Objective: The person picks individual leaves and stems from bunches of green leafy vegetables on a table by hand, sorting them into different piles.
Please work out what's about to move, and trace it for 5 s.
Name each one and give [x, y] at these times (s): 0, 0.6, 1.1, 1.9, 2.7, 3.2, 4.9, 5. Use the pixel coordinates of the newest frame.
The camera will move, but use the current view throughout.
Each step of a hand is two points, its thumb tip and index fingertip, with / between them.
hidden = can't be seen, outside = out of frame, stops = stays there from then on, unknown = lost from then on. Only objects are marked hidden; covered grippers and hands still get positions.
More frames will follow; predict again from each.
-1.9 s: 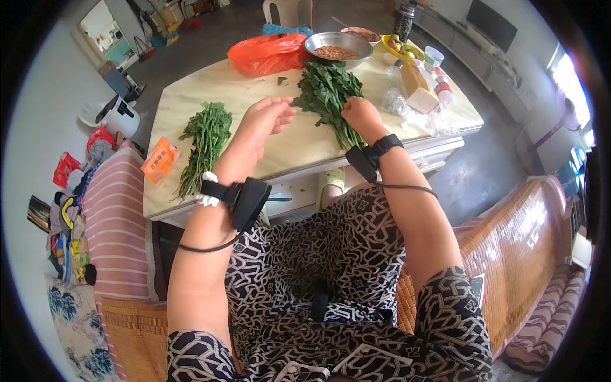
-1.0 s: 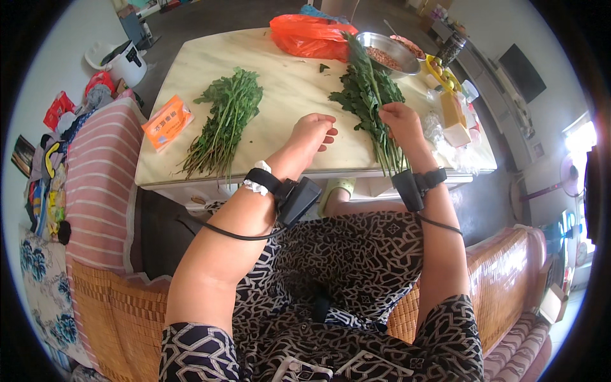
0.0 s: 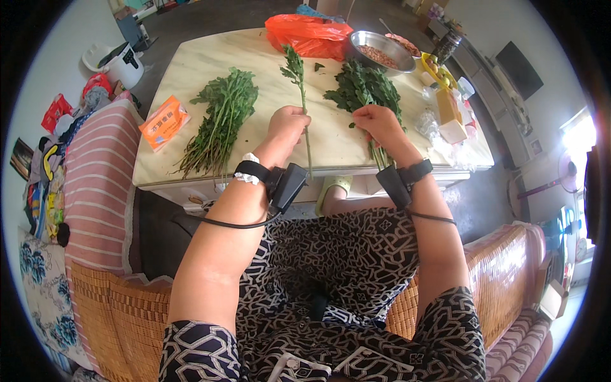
thin green stem with a small leafy tip: [303, 94] [284, 95] [283, 100] [286, 101] [285, 102] [284, 103] hidden hidden
long leafy green stem: hidden hidden hidden [371, 99] [346, 91] [312, 109] [292, 106] [291, 105]
left hand: [310, 119]/[308, 116] [288, 121]/[286, 120] [288, 127]/[283, 124] [292, 133]/[286, 126] [291, 133]/[284, 125] [290, 131]/[283, 123] [296, 133]/[280, 118] [295, 132]/[280, 118]
right hand: [358, 120]/[357, 119] [381, 125]/[385, 128] [378, 138]/[387, 145] [383, 124]/[388, 126] [361, 123]/[364, 128] [328, 142]/[333, 146] [367, 130]/[370, 136] [367, 130]/[371, 136]

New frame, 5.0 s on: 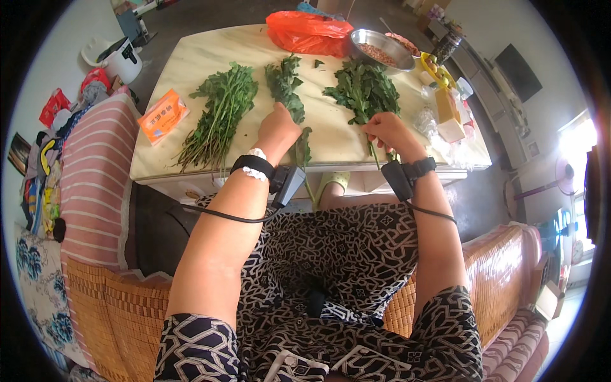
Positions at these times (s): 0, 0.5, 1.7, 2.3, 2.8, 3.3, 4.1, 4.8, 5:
long leafy green stem: [291, 100] [283, 98] [293, 88] [265, 86] [274, 92] stops
green stem with broad leaves: hidden hidden hidden hidden hidden hidden [367, 99] [354, 76] [345, 84]
left hand: [294, 127]/[279, 114] [283, 122]/[269, 111] [290, 103]/[280, 84] [268, 108]/[257, 88] [274, 116]/[264, 93] [275, 119]/[267, 112] [278, 119]/[264, 113] [279, 111]/[262, 103] [275, 113]/[262, 106]
right hand: [367, 127]/[370, 133] [367, 127]/[370, 133] [363, 126]/[364, 131] [364, 126]/[365, 132] [369, 124]/[371, 130] [369, 135]/[378, 140] [374, 131]/[378, 136] [366, 117]/[365, 119] [359, 118]/[358, 121]

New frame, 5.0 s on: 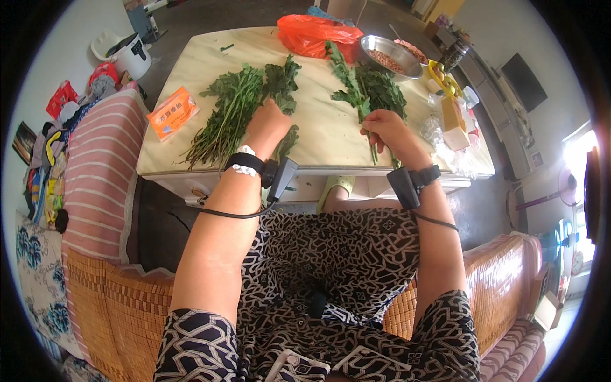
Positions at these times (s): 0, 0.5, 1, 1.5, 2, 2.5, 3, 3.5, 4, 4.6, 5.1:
green stem with broad leaves: [353, 89] [315, 96] [301, 103] [300, 107] [300, 107] [300, 107] [300, 107] hidden hidden hidden hidden
green stalk with sparse leaves: hidden [368, 103] [368, 103] [368, 103] [368, 103] [367, 107] [359, 94] [321, 98] [297, 102] hidden hidden
left hand: [284, 115]/[271, 108] [282, 110]/[268, 102] [295, 112]/[272, 101] [291, 104]/[275, 91] [292, 102]/[284, 93] [291, 103]/[284, 95] [293, 103]/[285, 96] [283, 104]/[278, 95] [294, 107]/[280, 95] [292, 114]/[286, 99] [280, 118]/[285, 104]
right hand: [365, 123]/[365, 126] [326, 127]/[326, 132] [304, 144]/[308, 143] [361, 125]/[361, 128] [375, 139]/[382, 144] [374, 140]/[381, 148] [374, 128]/[375, 129] [334, 129]/[337, 128] [302, 143]/[306, 131] [332, 130]/[330, 130] [394, 119]/[392, 119]

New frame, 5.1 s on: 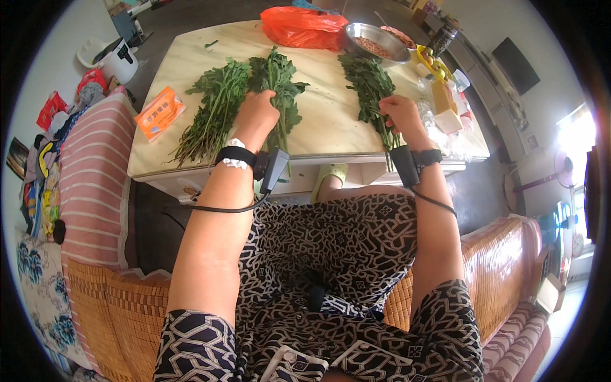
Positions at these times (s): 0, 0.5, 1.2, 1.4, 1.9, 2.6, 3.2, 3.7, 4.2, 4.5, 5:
bushy leafy green stem: hidden hidden [381, 93] [380, 90] [380, 70] [309, 80] [280, 84] stops
left hand: [267, 110]/[271, 96] [271, 111]/[268, 95] [272, 110]/[268, 95] [272, 109]/[268, 95] [270, 106]/[272, 95] [268, 104]/[271, 96] [279, 97]/[277, 86] [283, 111]/[281, 98] [282, 112]/[280, 99] [282, 107]/[284, 95] [289, 123]/[290, 112]
right hand: [383, 104]/[381, 105] [395, 117]/[397, 119] [387, 117]/[392, 118] [387, 114]/[391, 114] [385, 100]/[388, 96] [314, 107]/[317, 106] [287, 125]/[288, 115] [305, 123]/[303, 118] [359, 108]/[358, 108] [394, 112]/[392, 111] [392, 122]/[394, 123]

